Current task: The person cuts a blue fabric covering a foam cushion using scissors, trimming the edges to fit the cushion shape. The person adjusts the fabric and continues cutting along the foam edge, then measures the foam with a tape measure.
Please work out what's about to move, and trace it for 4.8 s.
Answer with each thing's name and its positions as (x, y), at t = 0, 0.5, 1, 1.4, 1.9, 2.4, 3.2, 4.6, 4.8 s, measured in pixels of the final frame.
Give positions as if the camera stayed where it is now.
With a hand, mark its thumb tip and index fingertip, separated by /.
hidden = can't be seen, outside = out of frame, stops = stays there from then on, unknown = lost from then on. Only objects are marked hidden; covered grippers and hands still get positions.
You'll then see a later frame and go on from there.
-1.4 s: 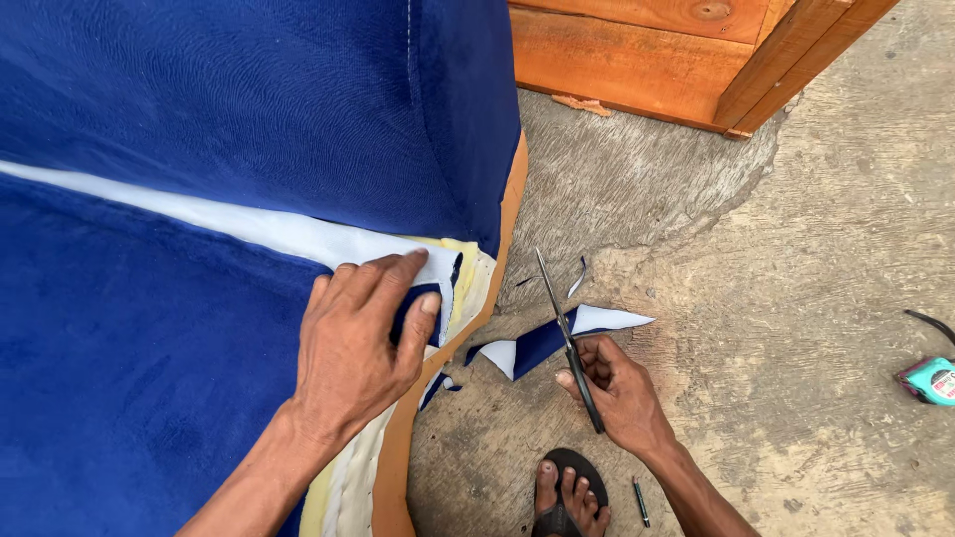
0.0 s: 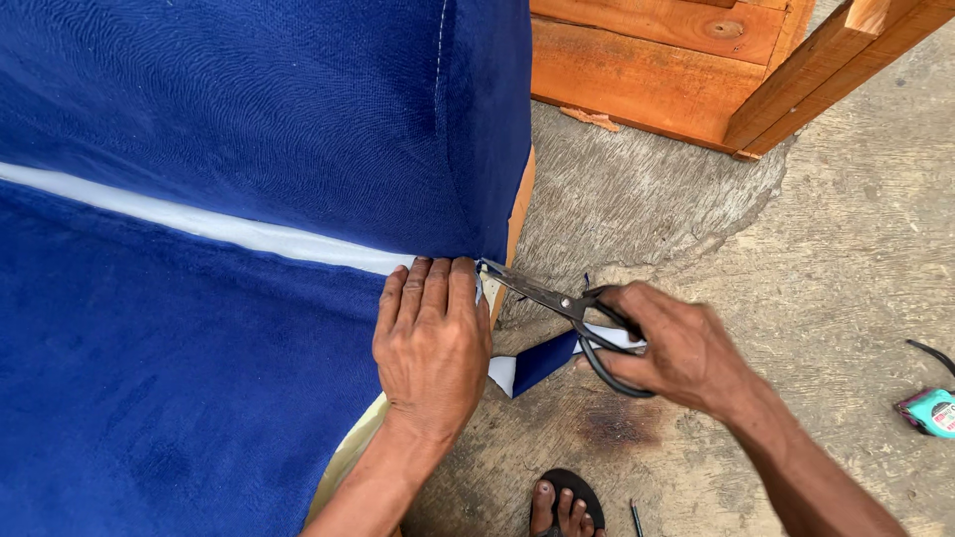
black-handled scissors: (575, 310) (586, 278) (591, 286) (496, 273) (463, 267) (601, 328) (662, 397) stops
blue fabric sheet: (172, 365) (166, 360) (142, 361) (66, 365) (64, 364) (69, 349) (124, 351) (127, 379) (138, 369)
left hand: (475, 291)/(460, 259) (473, 297)/(458, 263) (439, 268)/(427, 251) (373, 258)/(376, 242) (384, 268)/(390, 252) (394, 320)/(406, 258) (412, 214)/(404, 201) (423, 370)/(412, 291) (413, 355)/(419, 295)
right hand: (587, 356)/(599, 309) (609, 320)/(619, 268) (590, 331)/(603, 281) (515, 330)/(523, 258) (490, 331)/(489, 250) (595, 361)/(618, 322) (489, 314)/(450, 263) (496, 278)/(497, 279) (510, 275)/(521, 286)

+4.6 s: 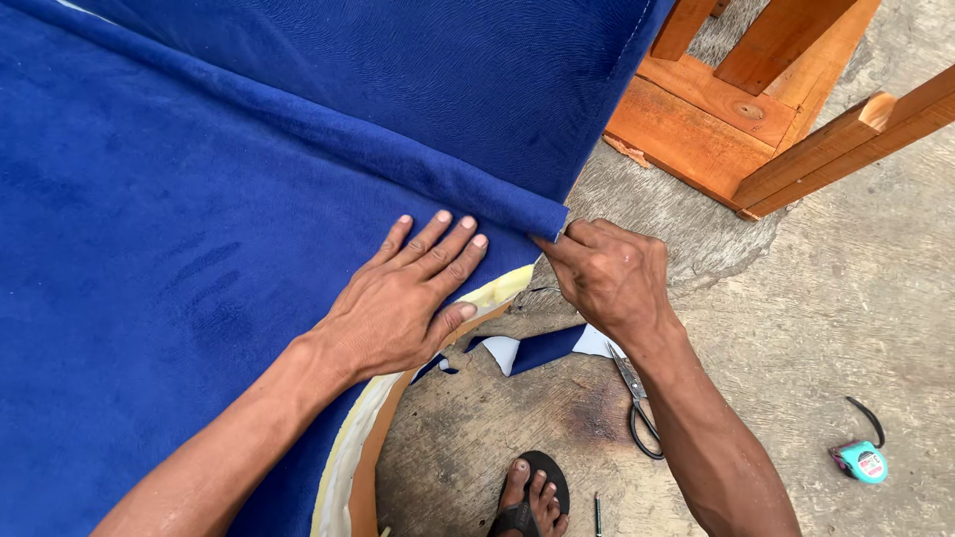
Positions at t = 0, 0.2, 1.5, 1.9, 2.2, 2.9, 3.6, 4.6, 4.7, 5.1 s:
blue fabric sheet: (187, 254) (196, 249) (109, 289) (36, 280) (184, 229) (125, 192) (8, 405) (150, 460) stops
left hand: (471, 312)/(477, 240) (461, 299)/(478, 248) (324, 291)/(338, 248) (209, 398)/(194, 317) (351, 509)/(387, 447) (225, 494)/(279, 377) outside/(311, 517) outside outside outside
right hand: (551, 249)/(551, 250) (560, 251)/(567, 262) (468, 167)/(474, 129) (134, 207)/(111, 146) (391, 138)/(421, 96) (482, 508)/(465, 473) outside outside outside/(575, 532) (785, 426)/(833, 422)

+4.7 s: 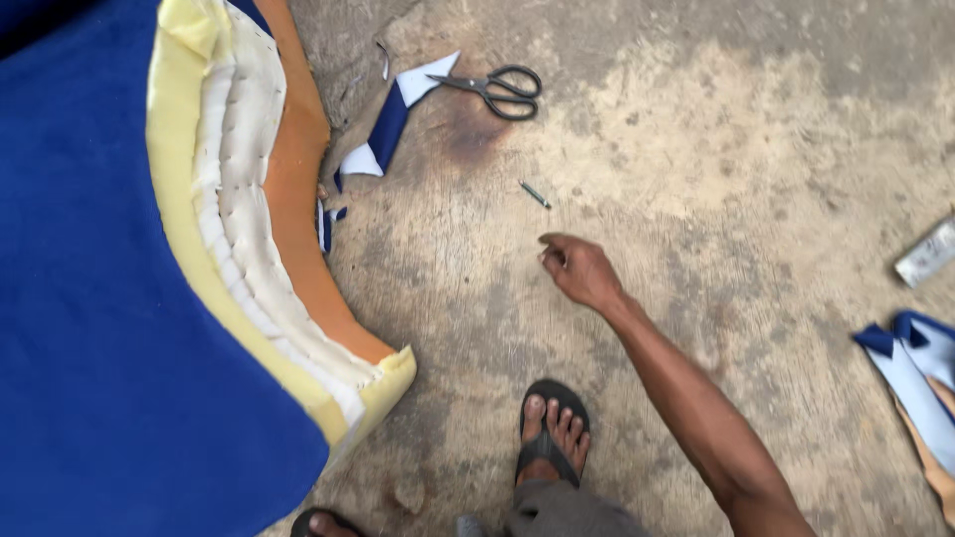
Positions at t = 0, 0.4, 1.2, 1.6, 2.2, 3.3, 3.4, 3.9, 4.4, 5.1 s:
teal and pink tape measure: hidden hidden (486, 421) outside (276, 517) (286, 499) (283, 491) (301, 478) (302, 475) outside
left hand: (514, 470)/(517, 453) (528, 429)/(525, 419) (523, 450)/(498, 374) outside outside (248, 534)/outside (247, 531)/outside (269, 516)/outside (260, 507)/outside outside
right hand: (546, 257)/(542, 241) (610, 19)/outside (503, 401)/(480, 419) (452, 395)/(448, 397) (409, 378)/(409, 364) (397, 381)/(390, 372) (396, 380)/(388, 372) (393, 380)/(384, 373) (392, 383)/(384, 375) (369, 435)/(361, 427)

